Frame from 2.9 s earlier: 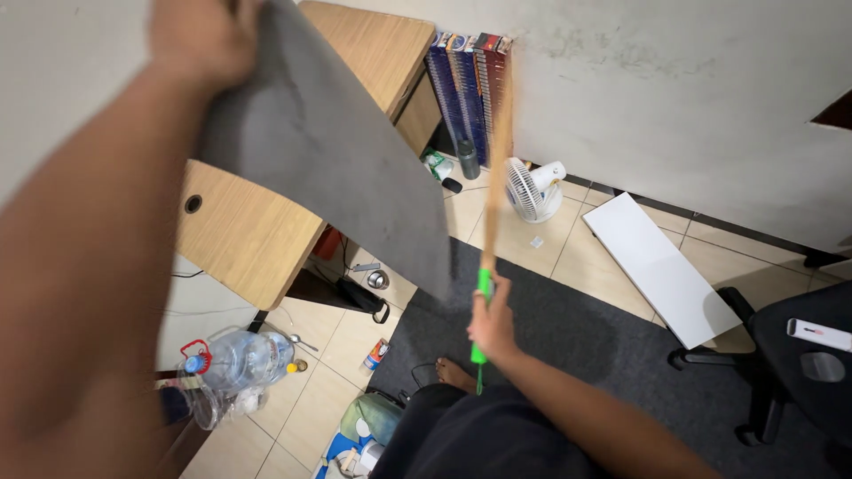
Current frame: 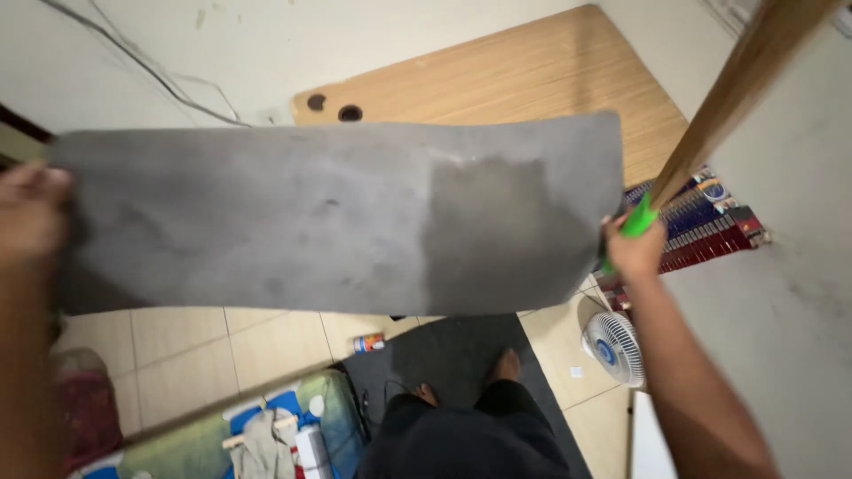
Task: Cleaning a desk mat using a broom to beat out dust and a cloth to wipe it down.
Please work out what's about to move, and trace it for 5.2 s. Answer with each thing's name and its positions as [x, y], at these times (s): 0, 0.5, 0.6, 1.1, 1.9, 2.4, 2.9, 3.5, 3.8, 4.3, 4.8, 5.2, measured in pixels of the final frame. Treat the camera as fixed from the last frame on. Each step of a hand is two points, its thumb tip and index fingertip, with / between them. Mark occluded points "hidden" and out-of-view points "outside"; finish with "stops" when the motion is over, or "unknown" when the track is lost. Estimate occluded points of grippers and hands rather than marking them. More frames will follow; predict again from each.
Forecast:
grey and black desk mat: [343, 217] [426, 191] [431, 191] [446, 144] [468, 134] [468, 134] [468, 134] [469, 147] [464, 154] [484, 132] stops
stick broom with green handle: [706, 126] [669, 9] [659, 1] [563, 170] [407, 314] [396, 308] [468, 201] [530, 141] [547, 140] [520, 178] [465, 228] [344, 360]
left hand: [90, 179]/[85, 201] [221, 210]/[220, 200] [242, 220]/[226, 209] [364, 277]/[338, 260] [375, 311]/[361, 275] [368, 294]/[364, 281] [512, 260]/[484, 238] [548, 223]/[509, 195] [558, 216]/[530, 187] [521, 244]/[497, 223] [478, 308]/[451, 285] [383, 380]/[354, 382]
right hand: [605, 220]/[621, 221] [634, 114]/[643, 109] [639, 103]/[646, 99] [602, 269]/[616, 270] [499, 374]/[483, 341] [465, 379]/[453, 343] [518, 302]/[510, 267] [602, 156]/[596, 131] [588, 180]/[582, 150] [590, 171]/[587, 136] [595, 176]/[591, 140] [595, 180]/[590, 143]

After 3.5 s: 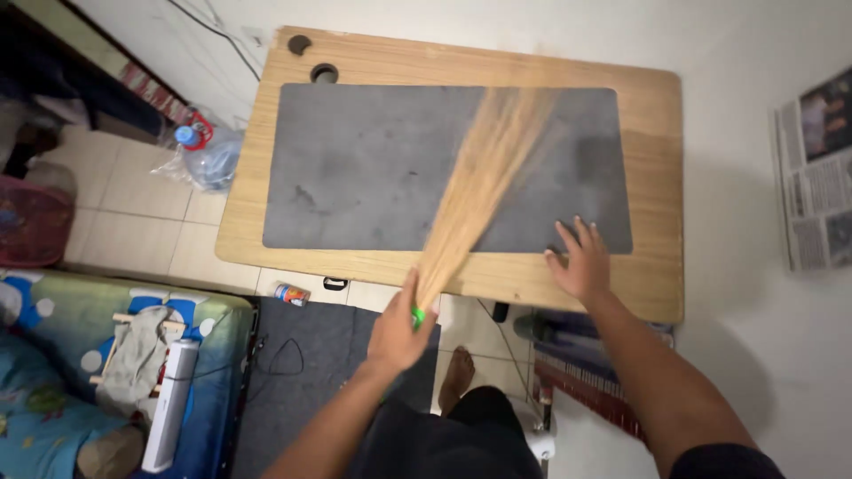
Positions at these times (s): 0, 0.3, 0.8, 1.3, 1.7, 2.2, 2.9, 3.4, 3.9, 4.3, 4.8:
grey and black desk mat: [449, 165] [432, 174] [428, 184] stops
stick broom with green handle: [462, 220] [486, 223] [449, 241] [366, 267] [190, 336] [225, 332] [165, 328] [473, 267] [333, 240] [427, 233] [392, 240]
left hand: [433, 310]/[412, 263] [453, 304]/[445, 261] [413, 307]/[405, 274] [335, 352]/[323, 316] [217, 373]/[192, 359] [239, 417]/[215, 394] [202, 417]/[173, 395] [432, 330]/[429, 294] [337, 308]/[322, 282] [388, 303]/[376, 303] [360, 312]/[342, 312]
right hand: [543, 255]/[551, 229] [521, 269]/[535, 235] [526, 262]/[545, 226] [528, 270]/[547, 231] [527, 273]/[546, 233] [527, 272]/[544, 231] [525, 272]/[542, 231] [517, 275]/[534, 237] stops

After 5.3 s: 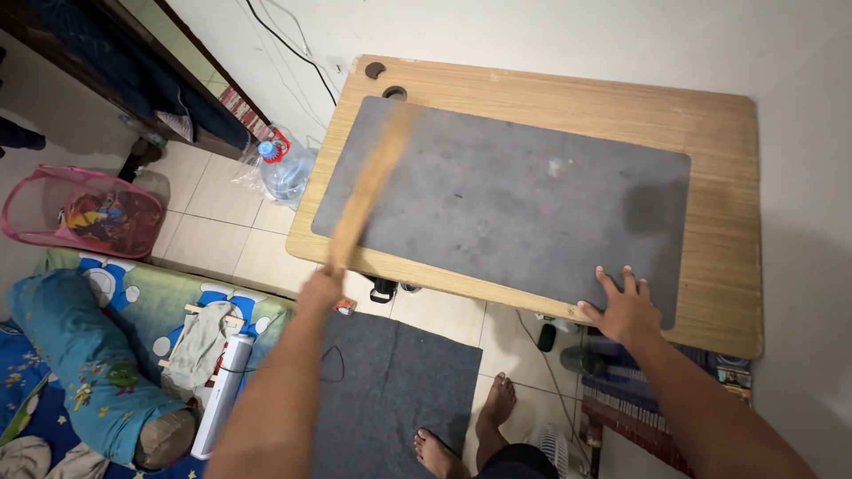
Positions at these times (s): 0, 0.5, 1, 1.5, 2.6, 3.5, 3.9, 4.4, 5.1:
stick broom with green handle: [357, 213] [530, 301] [445, 258] [403, 268] [495, 280] [528, 276] [443, 237] [572, 253] [523, 244]
left hand: [345, 265]/[331, 264] [478, 354]/[480, 318] [410, 336]/[402, 309] [362, 362]/[349, 335] [453, 350]/[449, 319] [472, 345]/[465, 319] [414, 314]/[405, 280] [533, 324]/[525, 288] [436, 257]/[435, 221]
right hand: [579, 304]/[600, 267] [572, 311]/[593, 276] [573, 313]/[593, 276] [574, 312]/[596, 275] [576, 311]/[598, 273] [567, 314]/[583, 271] [571, 321]/[587, 274] [553, 304]/[554, 298] [498, 302]/[531, 288]

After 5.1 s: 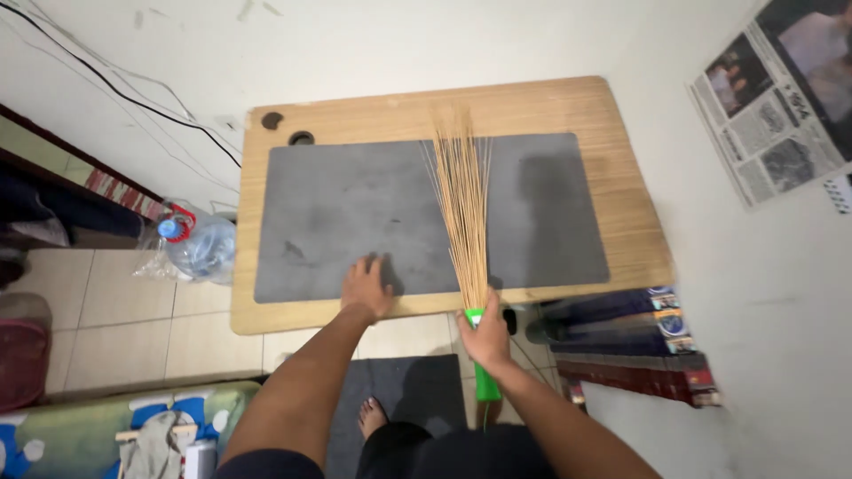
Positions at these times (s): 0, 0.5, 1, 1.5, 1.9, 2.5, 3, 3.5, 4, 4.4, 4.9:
stick broom with green handle: [469, 253] [390, 260] [338, 259] [330, 260] [501, 291] [476, 264] [363, 266] [532, 297] [399, 252] [533, 285] [327, 297]
left hand: [393, 288]/[383, 254] [305, 276]/[296, 241] [303, 277]/[289, 242] [291, 266]/[284, 247] [289, 268]/[283, 251] [287, 270]/[281, 252] [290, 274]/[284, 254] [291, 273]/[284, 255] [291, 275]/[282, 256] stops
right hand: [462, 312]/[488, 290] [381, 328]/[404, 290] [336, 318]/[352, 281] [339, 336]/[354, 302] [475, 331]/[505, 316] [465, 327]/[488, 311] [387, 336]/[399, 305] [508, 340]/[533, 326] [416, 323]/[431, 298] [513, 329]/[537, 320] [337, 375]/[350, 340]

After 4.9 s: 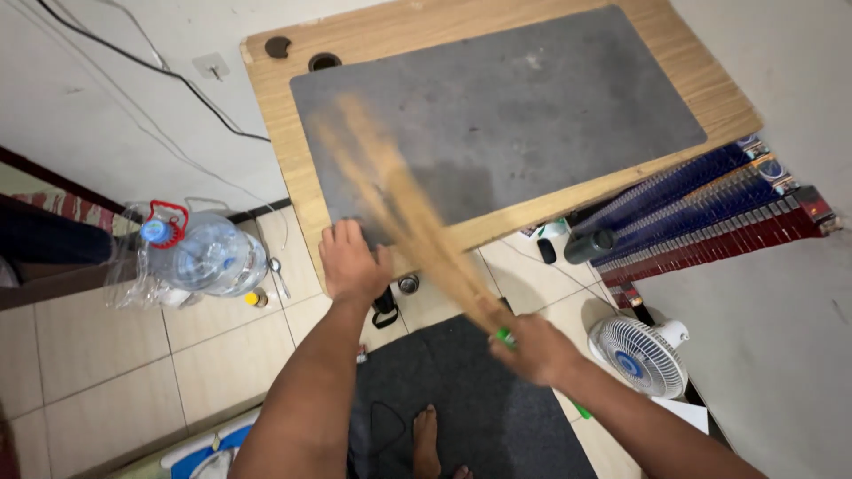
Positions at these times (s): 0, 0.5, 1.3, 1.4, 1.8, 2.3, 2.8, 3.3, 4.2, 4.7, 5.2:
grey and black desk mat: [491, 120] [491, 120] [491, 120] [491, 120] [491, 120] [491, 120] [520, 127] [665, 140] [456, 69] [374, 105] outside
stick broom with green handle: [439, 259] [537, 253] [472, 228] [448, 242] [640, 157] [541, 257] [580, 267] [787, 208] outside outside outside
left hand: [381, 249]/[363, 229] [356, 235]/[321, 226] [390, 248]/[369, 220] [390, 249]/[370, 223] [392, 248]/[373, 225] [385, 233]/[379, 224] [373, 232]/[316, 228] [473, 106]/[466, 90] unknown
right hand: [494, 343]/[486, 300] [555, 336]/[563, 300] [517, 313]/[520, 280] [505, 314]/[501, 273] [653, 227]/[668, 209] [540, 338]/[547, 340] [589, 374]/[631, 323] [724, 283]/[721, 298] [627, 128]/[681, 105] [647, 56]/[676, 33] outside

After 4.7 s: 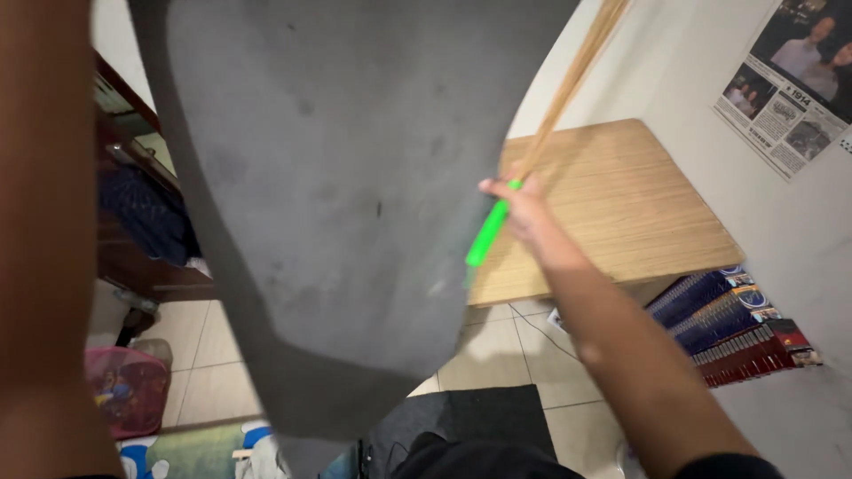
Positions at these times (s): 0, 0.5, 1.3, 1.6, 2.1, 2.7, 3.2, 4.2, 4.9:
grey and black desk mat: [343, 186] [492, 75] [429, 235] [419, 254] [438, 244] [486, 179] [454, 176] stops
stick broom with green handle: [552, 120] [624, 61] [457, 191] [480, 202] [549, 190] [616, 146] [492, 206] [425, 236] [521, 211]
right hand: [487, 186]/[509, 176] [604, 21]/[629, 2] [458, 281]/[466, 273] [518, 270]/[526, 252] [578, 250]/[593, 240] [618, 206]/[638, 202] [507, 252]/[515, 241] [454, 279]/[462, 282] [521, 255]/[532, 242]

